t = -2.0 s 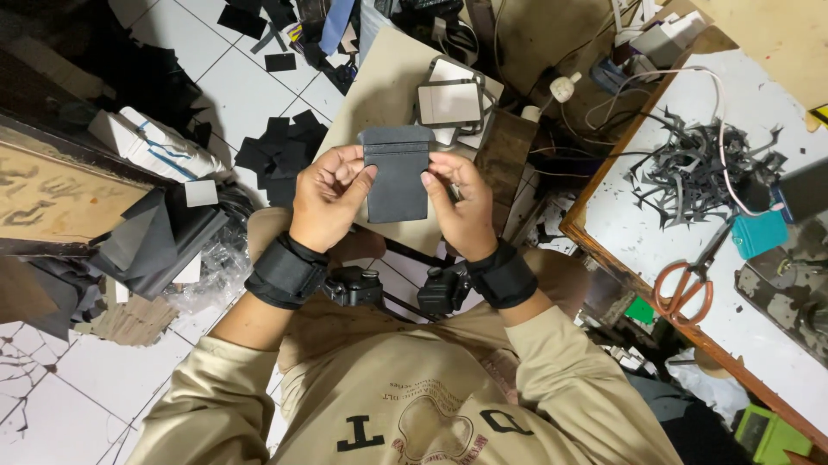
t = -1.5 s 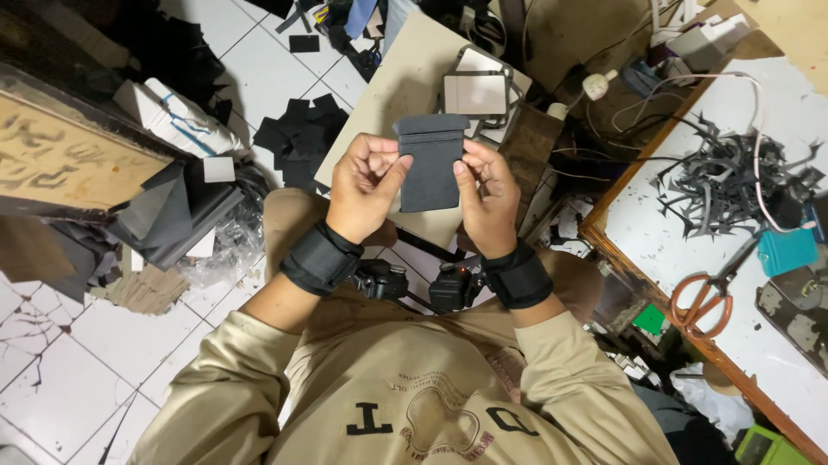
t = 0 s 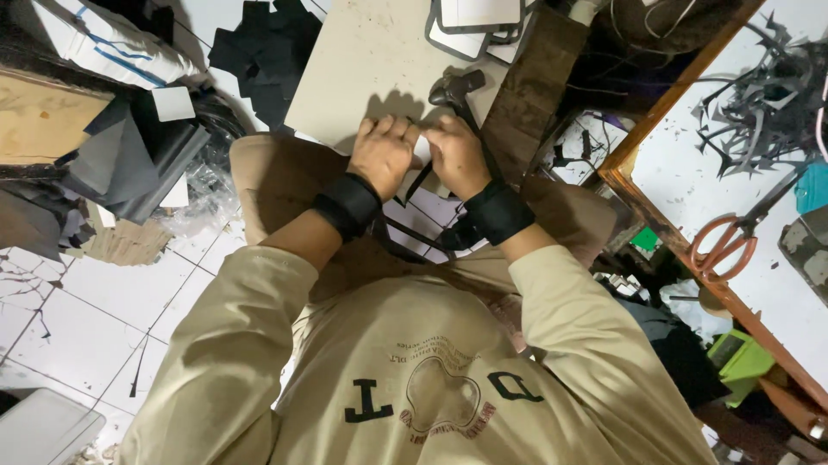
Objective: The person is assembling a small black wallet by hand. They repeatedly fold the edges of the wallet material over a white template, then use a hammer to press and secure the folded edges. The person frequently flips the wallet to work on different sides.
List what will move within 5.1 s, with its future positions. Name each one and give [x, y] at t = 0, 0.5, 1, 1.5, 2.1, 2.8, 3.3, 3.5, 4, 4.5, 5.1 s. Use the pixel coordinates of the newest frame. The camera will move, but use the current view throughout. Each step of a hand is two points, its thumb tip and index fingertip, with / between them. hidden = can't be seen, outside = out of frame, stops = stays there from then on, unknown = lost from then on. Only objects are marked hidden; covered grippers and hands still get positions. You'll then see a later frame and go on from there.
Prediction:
black wallet with white backing: [417, 147] [421, 153] [420, 153] [413, 146] [409, 125] stops
left hand: [413, 159]/[413, 139] [418, 168]/[417, 139] [413, 164]/[419, 135] [408, 170]/[411, 127] [396, 150]/[414, 129] [412, 158]/[414, 138] [407, 160]/[414, 138] [410, 159]/[421, 148] [408, 160]/[424, 157] stops
right hand: [433, 138]/[424, 132] [441, 154]/[429, 143] [444, 159]/[431, 149] [435, 160]/[433, 149] [436, 172]/[432, 156] [437, 162]/[439, 158] stops

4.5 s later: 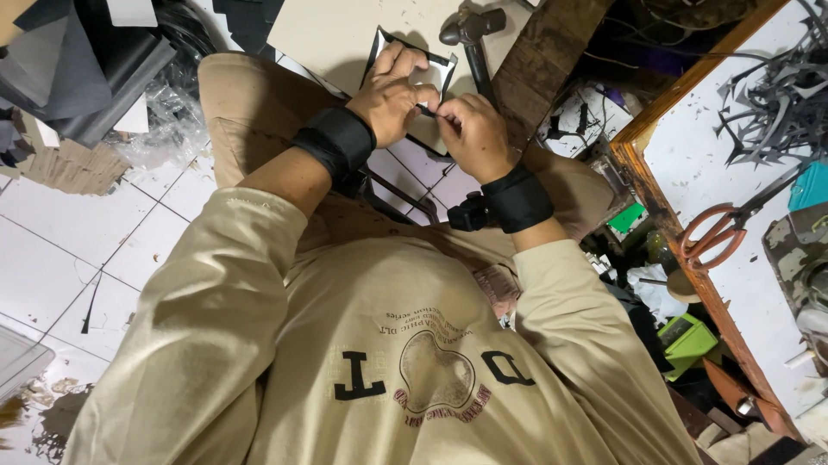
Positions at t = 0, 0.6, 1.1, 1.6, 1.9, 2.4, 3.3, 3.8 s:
left hand: [410, 115]/[432, 112] [410, 115]/[432, 109] [409, 113]/[431, 104] [407, 110]/[428, 106] [409, 112]/[431, 109] [399, 112]/[427, 108] [403, 103]/[426, 85] [402, 103]/[428, 81]

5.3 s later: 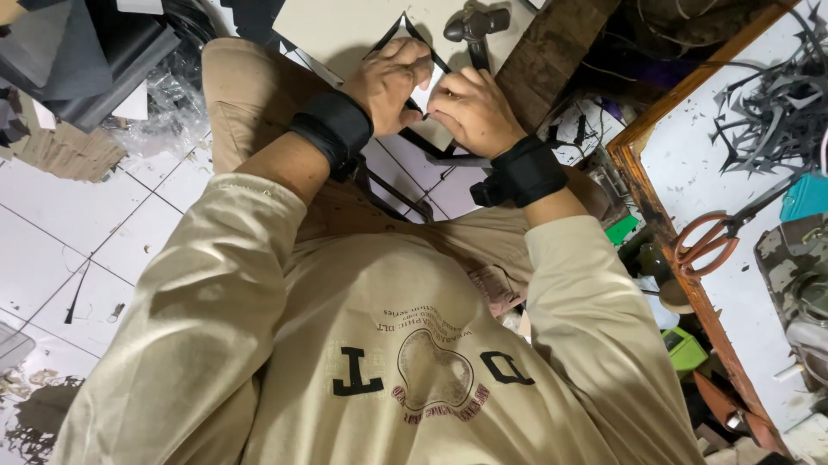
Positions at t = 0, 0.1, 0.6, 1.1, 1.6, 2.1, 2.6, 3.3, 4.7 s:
black wallet with white backing: [422, 67] [422, 67] [420, 71] [427, 72] [421, 65] [420, 74] [427, 67] [428, 67] [476, 97]
small dark hammer: [477, 39] [477, 39] [477, 39] [477, 39] [493, 50] [461, 105] [445, 120] [440, 119] hidden
left hand: [414, 116]/[429, 73] [417, 116]/[432, 69] [419, 118]/[429, 72] [418, 116]/[420, 82] [422, 118]/[412, 85] [407, 101]/[412, 95] [406, 94]/[420, 87] [402, 89]/[419, 83] [449, 84]/[448, 67]
right hand: [431, 118]/[435, 114] [429, 115]/[433, 114] [436, 113]/[434, 111] [432, 105]/[443, 78] [486, 73]/[501, 51] [452, 114]/[465, 101] [439, 132]/[453, 124] [439, 133]/[452, 125] [515, 96]/[501, 97]

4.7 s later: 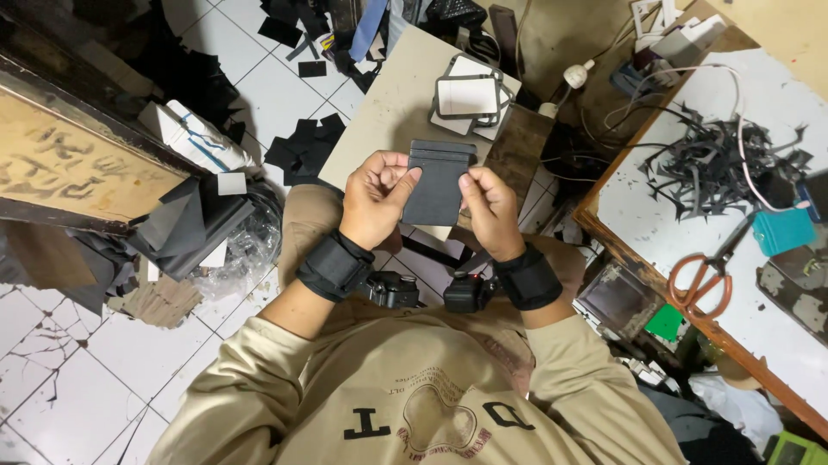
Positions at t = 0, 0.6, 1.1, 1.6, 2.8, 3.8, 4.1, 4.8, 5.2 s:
black wallet with white backing: [437, 182] [452, 191] [442, 190] [405, 173] [415, 172] stops
left hand: [415, 175]/[413, 165] [430, 184]/[421, 156] [437, 178]/[434, 139] [397, 196]/[405, 192] [407, 212]/[410, 198] [409, 217]/[416, 212] [407, 218]/[415, 212] [405, 219]/[411, 203] [405, 215]/[411, 206]
right hand: [465, 178]/[458, 182] [476, 191]/[474, 199] [460, 199]/[458, 197] [455, 202]/[463, 176] [426, 214]/[427, 210] [424, 214]/[425, 212] [424, 215]/[425, 213] stops

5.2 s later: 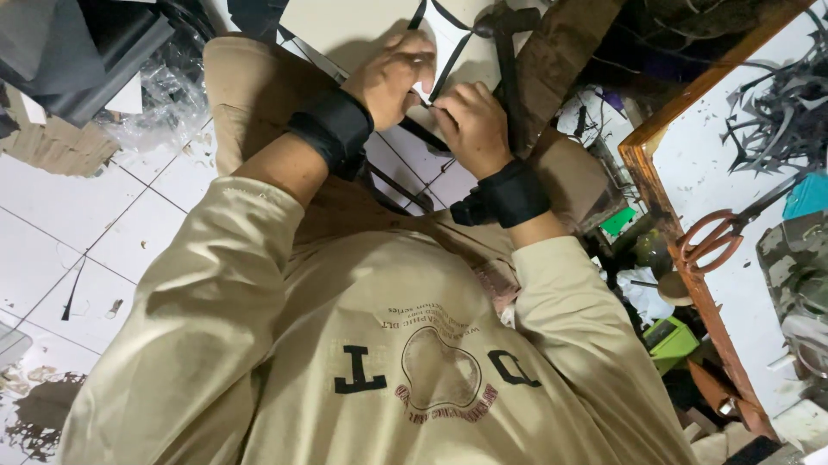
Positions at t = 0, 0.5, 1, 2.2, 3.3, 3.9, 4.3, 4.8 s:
small dark hammer: [506, 41] [506, 41] [506, 41] [506, 41] [506, 41] [506, 41] [506, 41] [491, 73]
left hand: [416, 98]/[426, 88] [414, 100]/[426, 90] [416, 96]/[422, 68] [415, 92]/[418, 61] [419, 94]/[422, 59] [419, 97]/[416, 64] [417, 96]/[419, 56] [409, 84]/[415, 62]
right hand: [437, 112]/[440, 107] [439, 104]/[442, 104] [435, 109]/[439, 100] [435, 109]/[436, 97] [434, 107]/[435, 100] [436, 106]/[432, 99] [442, 92]/[449, 73] [484, 103]/[498, 87]

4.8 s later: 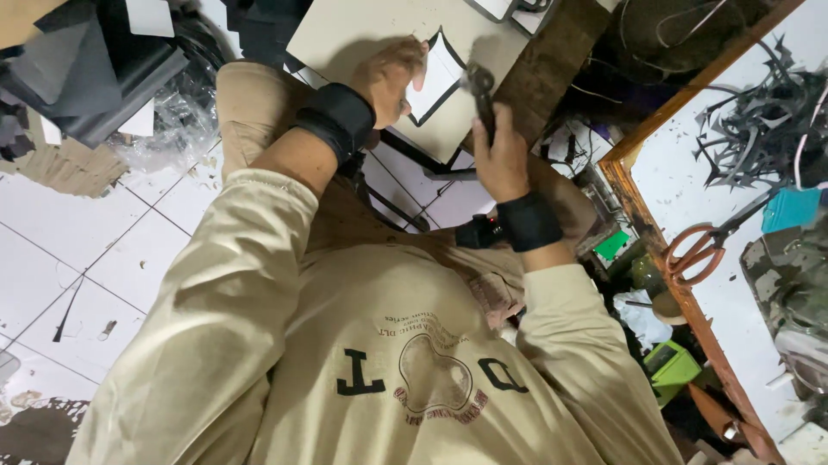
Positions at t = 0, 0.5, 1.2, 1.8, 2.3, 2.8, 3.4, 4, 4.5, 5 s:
black wallet with white backing: [435, 76] [438, 69] [432, 75] [431, 70] [473, 81] [476, 83] [477, 83] [473, 89] [474, 94] [470, 96]
small dark hammer: [481, 94] [431, 123] [481, 93] [508, 90] hidden hidden hidden hidden hidden hidden
left hand: [406, 107]/[412, 87] [401, 97]/[413, 86] [407, 94]/[407, 66] [418, 81]/[419, 72] [444, 71]/[443, 58] [446, 68]/[437, 22] [449, 68]/[447, 29] [444, 64]/[437, 50] [447, 62]/[436, 60] [446, 55]/[432, 69]
right hand: [476, 121]/[488, 107] [435, 151]/[447, 138] [472, 123]/[482, 108] [490, 116]/[512, 86] [507, 80]/[504, 69] [507, 79]/[535, 44] [507, 78]/[538, 45] [498, 85]/[523, 49] [494, 90]/[515, 54] [488, 94]/[510, 59]

